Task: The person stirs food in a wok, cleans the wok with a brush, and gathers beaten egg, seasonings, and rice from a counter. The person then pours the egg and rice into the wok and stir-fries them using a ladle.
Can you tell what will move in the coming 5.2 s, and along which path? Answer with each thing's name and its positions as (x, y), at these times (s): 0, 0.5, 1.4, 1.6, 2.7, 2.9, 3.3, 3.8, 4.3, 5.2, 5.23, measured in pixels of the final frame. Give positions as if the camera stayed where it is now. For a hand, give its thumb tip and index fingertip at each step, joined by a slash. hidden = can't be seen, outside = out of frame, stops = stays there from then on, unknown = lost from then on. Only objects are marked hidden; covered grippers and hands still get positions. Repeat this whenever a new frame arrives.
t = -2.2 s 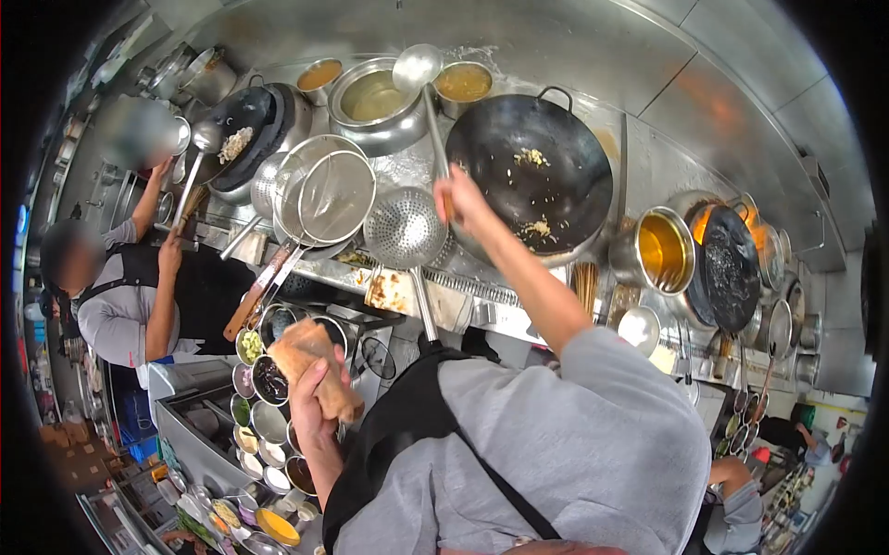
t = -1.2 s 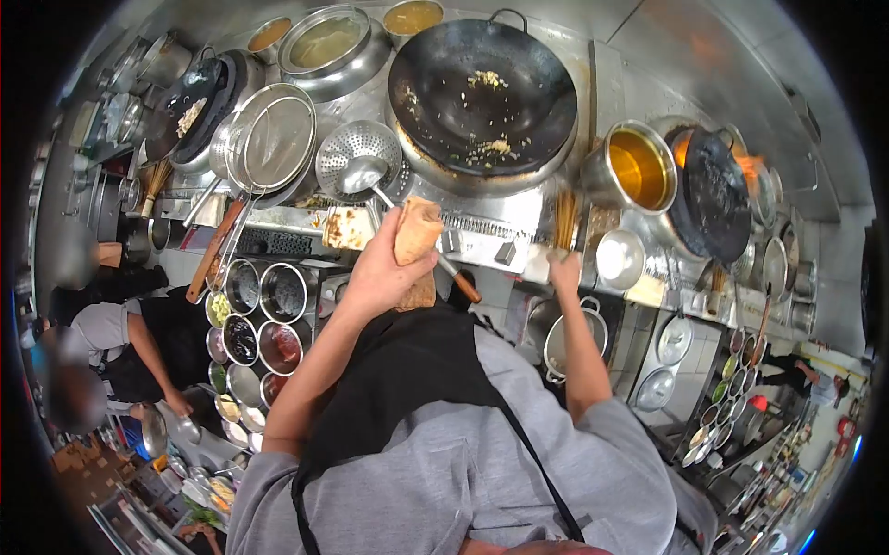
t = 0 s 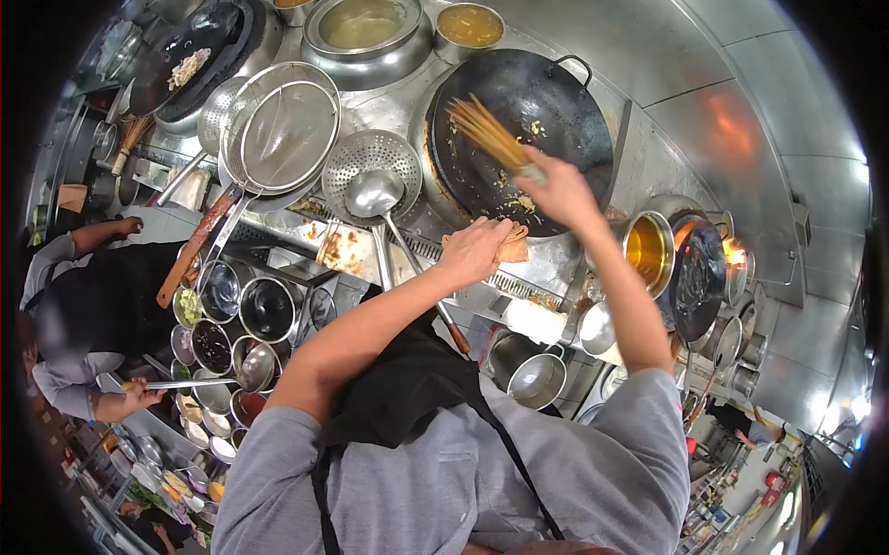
folded orange cloth: (508, 244) (452, 283) (421, 285) (445, 274) (451, 285) (455, 286) (456, 294) (463, 277) (474, 273) (477, 235) (478, 233)
large black wok: (522, 142) (527, 150) (527, 150) (527, 150) (539, 193) (544, 195) (547, 206) (547, 201) (564, 210) (522, 147) (522, 150)
bamboo wok brush: (493, 139) (537, 169) (570, 209) (541, 199) (528, 230) (571, 266) (569, 289) (564, 300) (539, 310) (554, 304) (554, 304)
left hand: (495, 251)/(501, 233) (465, 289)/(454, 253) (434, 261)/(438, 265) (450, 237)/(458, 251) (458, 282)/(436, 263) (464, 282)/(438, 262) (471, 287)/(445, 274) (481, 272)/(445, 257) (491, 273)/(456, 257) (483, 214)/(483, 214) (485, 212)/(485, 214)
right hand: (524, 182)/(529, 150) (539, 197)/(550, 180) (574, 236)/(581, 207) (544, 226)/(553, 208) (498, 279)/(521, 245) (541, 285)/(558, 257) (548, 317)/(566, 290) (546, 335)/(566, 306) (525, 358)/(540, 325) (503, 347)/(507, 337) (496, 349)/(499, 340)

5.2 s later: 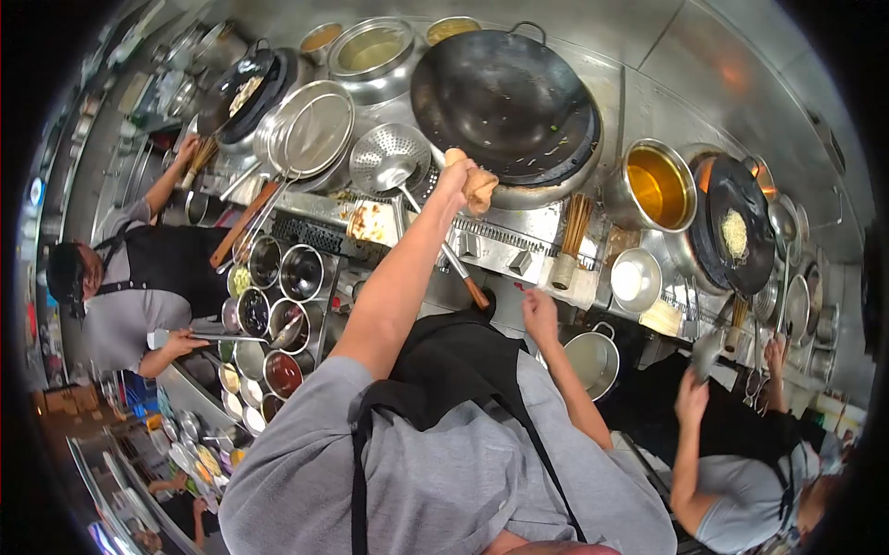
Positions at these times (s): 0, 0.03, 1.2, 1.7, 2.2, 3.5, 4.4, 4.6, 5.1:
long steel ladle: (421, 214) (421, 214) (676, 227) (679, 238) (573, 140) (259, 432) (273, 463) (268, 470) (263, 477)
folded orange cloth: (475, 183) (475, 182) (362, 401) (409, 302) (487, 195) (341, 551) outside outside outside
steel bowl for diced meat: hidden hidden hidden hidden hidden (342, 528) (304, 535) stops
left hand: (474, 162)/(476, 165) (476, 161)/(479, 164) (375, 396)/(374, 393) (419, 306)/(409, 281) (483, 212)/(477, 187) (338, 554)/outside outside outside outside
right hand: (524, 301)/(528, 292) (517, 304)/(521, 297) (631, 308)/(635, 307) (667, 318)/(665, 310) (564, 219)/(567, 210) (295, 503)/(290, 499) (291, 516)/(289, 515) (281, 521)/(280, 524) (282, 526)/(280, 529)

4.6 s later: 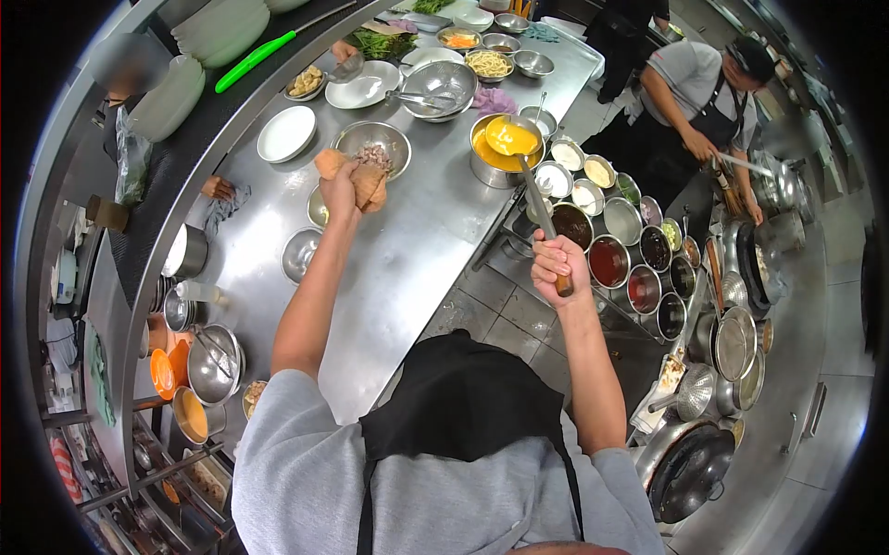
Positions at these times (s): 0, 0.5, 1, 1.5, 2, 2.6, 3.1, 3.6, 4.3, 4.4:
long steel ladle: (532, 190) (544, 190) (554, 182) (666, 312) (700, 489) (678, 493) (679, 480) (679, 480) (679, 480) hidden
folded orange cloth: (357, 179) (373, 180) (415, 171) (616, 247) (724, 434) (713, 446) (691, 356) (403, 299) (388, 178) (401, 187)
steel bowl for diced meat: (372, 151) (381, 153) (415, 145) (602, 208) (722, 434) (703, 460) (682, 338) (374, 268) (329, 260) (329, 260)
steel bowl of white rice: (356, 144) (356, 144) (356, 144) (356, 144) (356, 144) (356, 144) (356, 144) (356, 144) (369, 152) (386, 154)
left hand: (352, 163)/(344, 160) (369, 163)/(355, 161) (418, 156)/(399, 154) (628, 239)/(622, 224) (729, 441)/(732, 429) (706, 456)/(709, 465) (698, 359)/(695, 338) (396, 287)/(398, 285) (372, 164)/(380, 160) (388, 171)/(397, 167)
right hand: (550, 241)/(547, 235) (558, 251)/(553, 241) (591, 256)/(583, 245) (661, 440)/(660, 423) (670, 513)/(675, 509) (650, 502)/(651, 508) (687, 446)/(690, 437) (581, 345)/(579, 350) (582, 296)/(582, 297) (609, 249)/(608, 247)

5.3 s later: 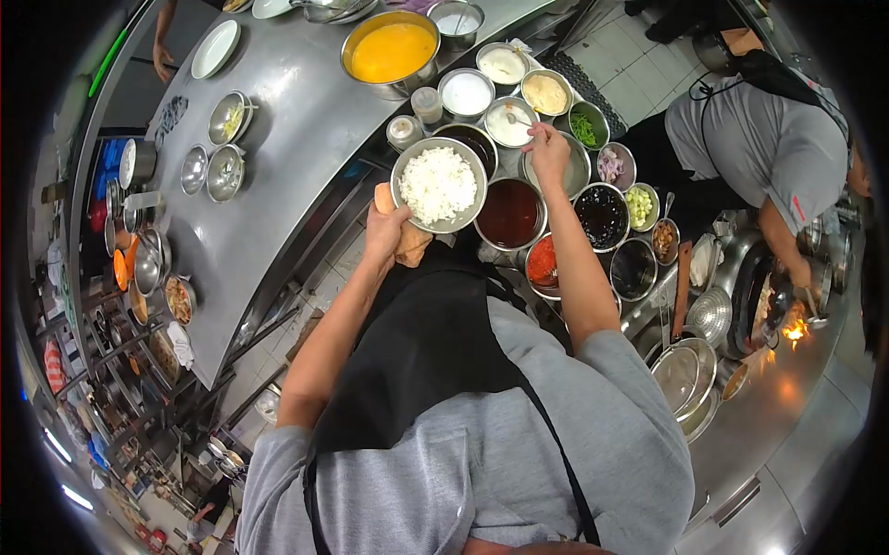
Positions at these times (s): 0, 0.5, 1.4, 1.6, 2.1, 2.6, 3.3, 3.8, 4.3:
small metal seasoning spoon: (518, 119) (517, 121) (517, 121) (508, 104) (512, 107) (469, 99) (506, 116) (546, 89) (544, 91)
right hand: (541, 129)/(535, 126) (564, 141)/(555, 135) (548, 142)/(539, 137) (513, 99)/(507, 97) (524, 95)/(514, 93) (511, 105)/(502, 101) (544, 126)/(534, 122) (565, 91)/(562, 90) (573, 99)/(567, 95)

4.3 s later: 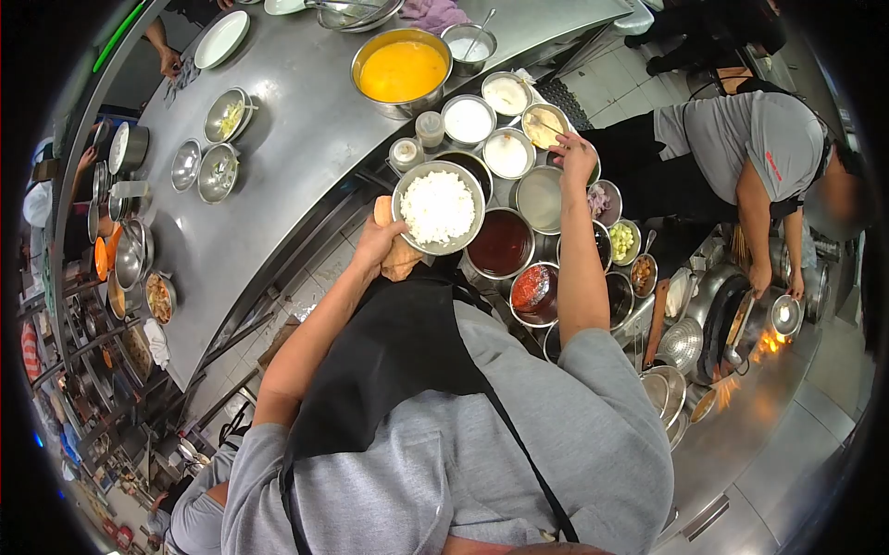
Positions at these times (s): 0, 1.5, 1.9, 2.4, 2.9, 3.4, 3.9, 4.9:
folded orange cloth: (397, 247) (417, 246) (344, 263) (296, 211) (346, 299) (399, 468) (476, 518) (465, 497)
steel bowl of white rice: (438, 207) (454, 198) (350, 200) (285, 138) (285, 138) (285, 138) hidden hidden
small metal seasoning spoon: (545, 125) hidden (506, 167) (506, 167) hidden hidden hidden hidden
left hand: (407, 226)/(392, 212) (423, 221)/(410, 205) (336, 241)/(326, 221) (276, 180)/(299, 189) (350, 261)/(385, 280) (412, 479)/(444, 455) (490, 510)/(501, 496) (453, 501)/(461, 494)
right hand: (572, 137)/(566, 132) (573, 178)/(565, 169) (526, 188)/(535, 179) (367, 269)/(374, 279) (334, 364)/(346, 374) (411, 452)/(408, 444) (456, 533)/(471, 530) (429, 455)/(426, 454)

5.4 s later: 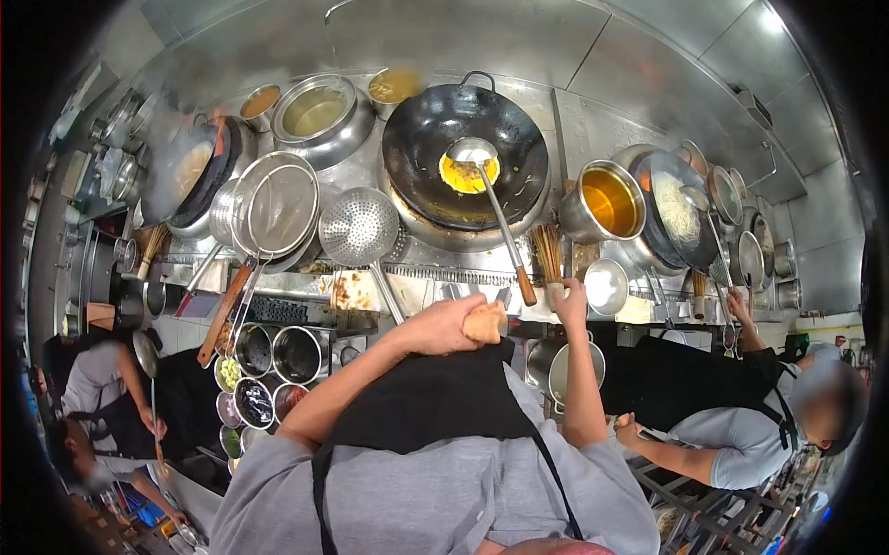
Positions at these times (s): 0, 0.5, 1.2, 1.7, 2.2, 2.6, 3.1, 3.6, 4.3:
long steel ladle: (495, 204) (495, 204) (493, 205) (499, 203) (492, 204) (486, 232) (515, 215) (489, 197) (500, 218)
folded orange cloth: (483, 325) (492, 269) (452, 279) (467, 230) (464, 232) (464, 235) (471, 226) (462, 237) (475, 229)
left hand: (478, 346)/(485, 312) (473, 236)/(490, 235) (469, 276)/(471, 260) (462, 240)/(462, 223) (460, 239)/(458, 223) (458, 242)/(457, 224) (469, 241)/(463, 224) (462, 248)/(457, 225) (467, 241)/(467, 224)
right hand: (556, 290)/(566, 281) (516, 281)/(524, 275) (504, 278)/(518, 253) (507, 264)/(505, 266) (506, 259)/(511, 244) (529, 305)/(533, 294) (553, 284)/(555, 274) (502, 256)/(502, 256) (534, 287)/(538, 277)

